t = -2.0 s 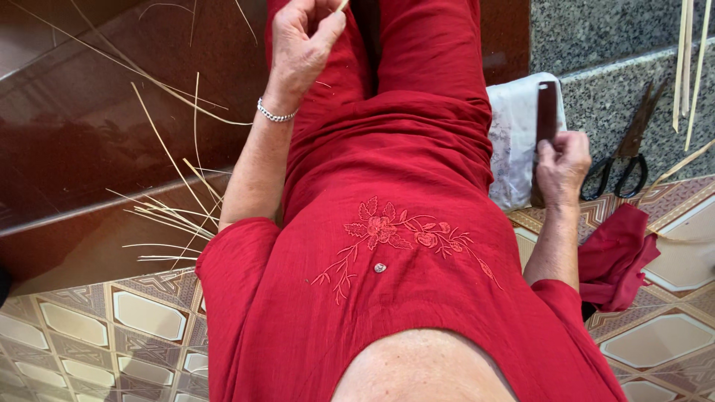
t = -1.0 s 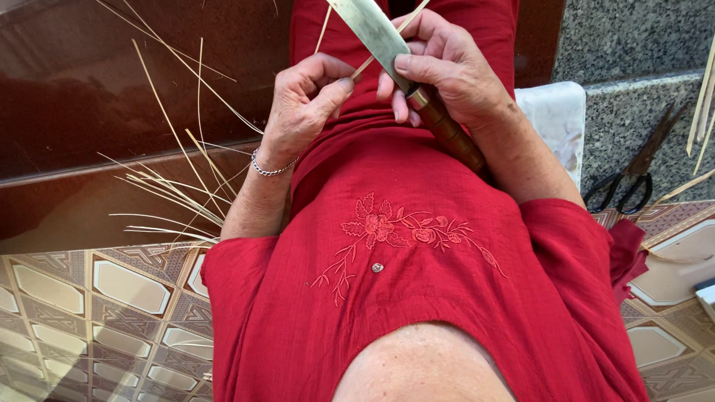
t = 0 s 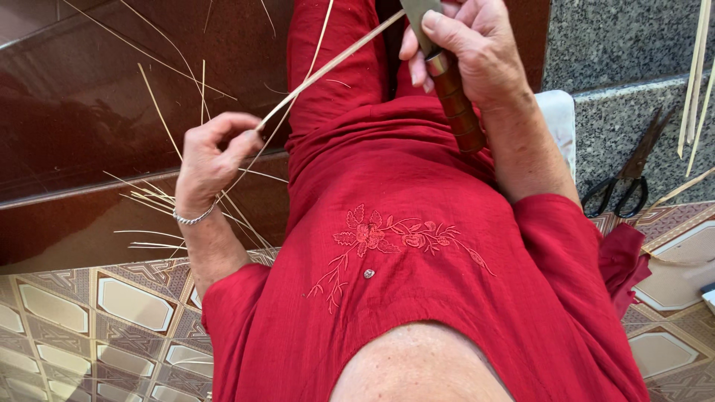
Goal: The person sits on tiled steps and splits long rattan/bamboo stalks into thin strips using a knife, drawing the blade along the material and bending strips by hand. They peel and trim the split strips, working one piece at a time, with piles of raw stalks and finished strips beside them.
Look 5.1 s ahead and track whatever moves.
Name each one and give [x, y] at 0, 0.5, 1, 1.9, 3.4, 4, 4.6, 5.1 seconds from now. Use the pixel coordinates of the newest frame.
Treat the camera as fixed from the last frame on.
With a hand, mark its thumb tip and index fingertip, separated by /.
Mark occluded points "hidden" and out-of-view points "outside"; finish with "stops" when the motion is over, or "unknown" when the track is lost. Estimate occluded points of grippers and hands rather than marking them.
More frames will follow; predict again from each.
knife with wooden handle: [435, 58] [408, 84] [437, 64] [411, 93] [604, 25] [577, 33] [549, 41] [415, 95]
long thin bamboo strip: [330, 67] [353, 62] [345, 70] [362, 72] [354, 47] [325, 25] [371, 28] [371, 52]
left hand: [255, 130]/[260, 120] [332, 89]/[340, 89] [289, 125]/[296, 120] [343, 95]/[353, 89] [230, 118]/[234, 113] [309, 81]/[292, 50] [352, 38]/[356, 43] [363, 57]/[359, 60]
right hand: [433, 16]/[421, 45] [397, 50]/[390, 34] [434, 23]/[418, 32] [402, 57]/[394, 41] outside/[607, 9] unknown

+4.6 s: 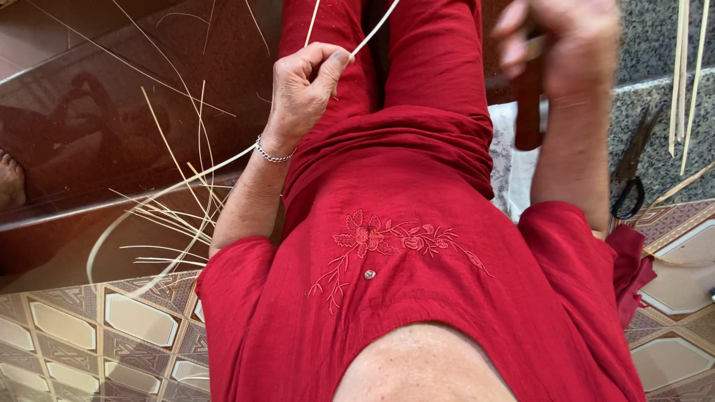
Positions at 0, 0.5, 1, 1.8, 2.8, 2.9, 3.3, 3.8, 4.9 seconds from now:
knife with wooden handle: [533, 47] [407, 103] [431, 84] [502, 63] [541, 52] [468, 82] [512, 41] [509, 50] [445, 80]
long thin bamboo strip: [363, 42] [364, 65] [374, 69] [376, 82] [316, 44] [344, 42] [357, 66] [351, 71] [357, 87]
left hand: [345, 52]/[350, 57] [356, 70]/[353, 73] [354, 85]/[347, 87] [309, 124]/[304, 126] [292, 76]/[294, 83] [323, 61]/[327, 65] [331, 81]/[339, 79] [326, 89]/[329, 92] [310, 118]/[309, 116]
right hand: [555, 1]/[534, 13] [397, 66]/[389, 49] [426, 44]/[421, 38] [515, 17]/[500, 41] outside/[526, 37] [471, 40]/[454, 31] outside/[503, 20] [485, 19]/[476, 16] [440, 46]/[431, 63]

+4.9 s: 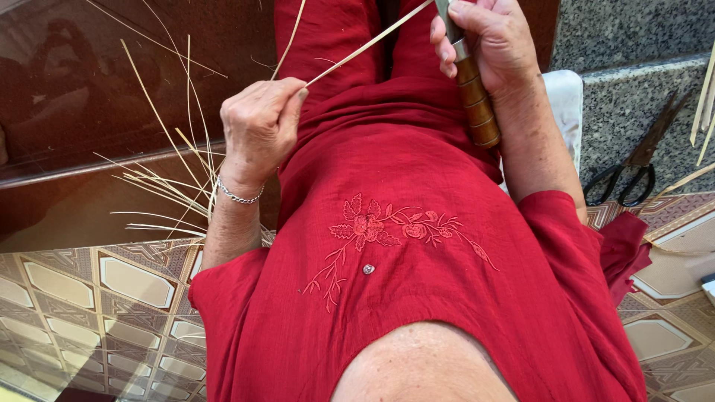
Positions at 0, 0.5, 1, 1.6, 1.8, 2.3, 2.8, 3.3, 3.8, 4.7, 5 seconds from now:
knife with wooden handle: [458, 47] [428, 73] [478, 37] [519, 15] [496, 27] [439, 62] [474, 44] [519, 13] [604, 23] [485, 59] [493, 60]
long thin bamboo strip: [357, 53] [369, 53] [353, 63] [295, 65] [295, 66] [385, 33] [365, 48] [364, 58] [303, 42] [367, 56] [380, 51]
left hand: [304, 88]/[303, 85] [346, 77]/[345, 70] [295, 106]/[294, 102] [212, 111]/[210, 107] [230, 102]/[223, 79] [366, 45]/[356, 48] [320, 78]/[307, 83] [306, 94]/[298, 100] [281, 68]/[280, 74] [368, 22]/[372, 28] [373, 5]/[380, 16]
right hand: [456, 5]/[444, 26] [421, 29]/[415, 19] outside/[467, 15] outside outside/[489, 0] [436, 16]/[422, 10] outside/[466, 24] outside outside [495, 12]/[491, 39] [509, 10]/[499, 10]

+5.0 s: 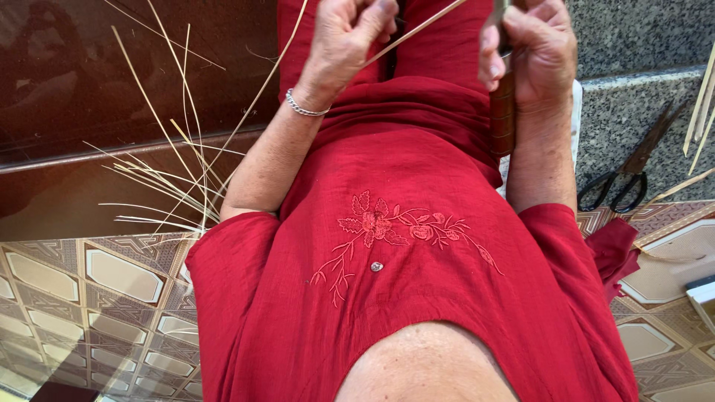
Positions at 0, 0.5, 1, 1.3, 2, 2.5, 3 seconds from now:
knife with wooden handle: [503, 60] [595, 36] [627, 15] [442, 82] [448, 73] [430, 80] [428, 79]
long thin bamboo strip: [391, 47] [296, 22] [315, 36] [382, 22] [379, 43] [376, 50] [376, 59]
left hand: [386, 1]/[392, 12] [262, 14]/[255, 1] [295, 46]/[295, 48] [368, 32]/[377, 26] [357, 66]/[360, 66] [359, 70]/[361, 69] [356, 84]/[358, 70]
right hand: [521, 11]/[511, 11] outside outside [440, 38]/[422, 3] [442, 32]/[429, 20] [416, 44]/[407, 23] [416, 39]/[407, 34]

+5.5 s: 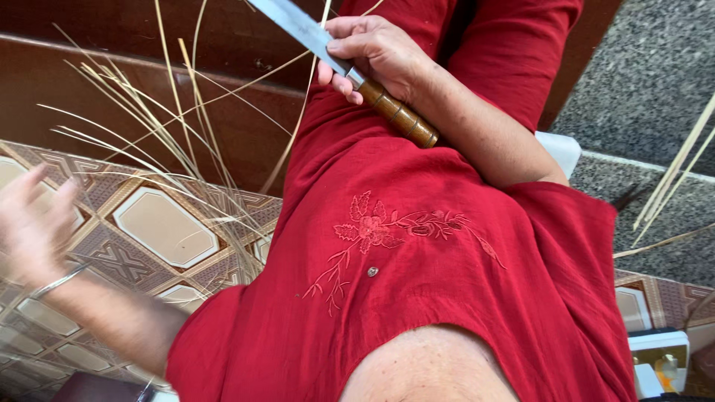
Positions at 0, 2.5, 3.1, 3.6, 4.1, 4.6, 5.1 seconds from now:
knife with wooden handle: [352, 75] hidden hidden [517, 97] [477, 112] [457, 110] [437, 117]
long thin bamboo strip: [313, 73] hidden [454, 13] [431, 2] [411, 40] [405, 50] [412, 66]
left hand: [78, 187]/[56, 173] [245, 112]/[219, 62] [441, 17]/[430, 26] [424, 3]/[418, 6] [372, 43]/[375, 43] [389, 60]/[392, 42] [401, 66]/[407, 62]

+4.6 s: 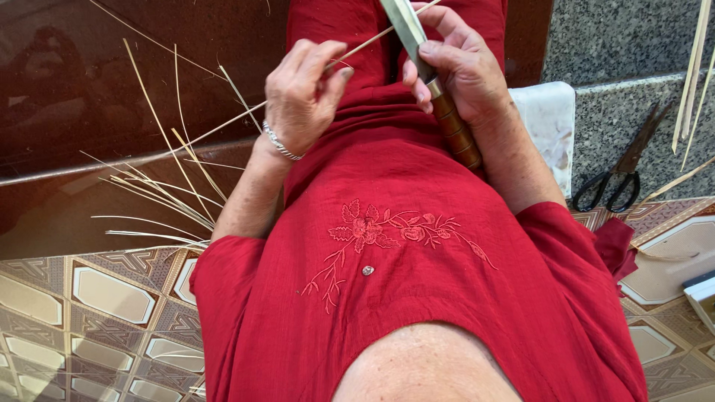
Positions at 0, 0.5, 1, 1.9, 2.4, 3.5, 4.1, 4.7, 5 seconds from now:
knife with wooden handle: [432, 85] [411, 100] [414, 96] [432, 93] [445, 78] [459, 49] [428, 72] [449, 54] [471, 35]
long thin bamboo strip: [357, 49] [368, 62] [369, 66] [375, 68] [369, 65] [364, 71] [367, 48] [360, 50] [345, 49]
left hand: [346, 65]/[341, 47] [358, 66]/[362, 60] [362, 74]/[361, 68] [355, 85]/[354, 79] [329, 95]/[327, 89] [338, 115]/[339, 77] [330, 73]/[338, 66] [296, 97]/[303, 90] [261, 108]/[265, 100]
right hand: [427, 45]/[414, 15] [397, 61]/[386, 39] [404, 56]/[397, 40] [423, 50]/[418, 42] [443, 32]/[435, 26] [465, 2]/[446, 23] [423, 26]/[408, 27] [450, 7]/[435, 32] outside/[460, 4]

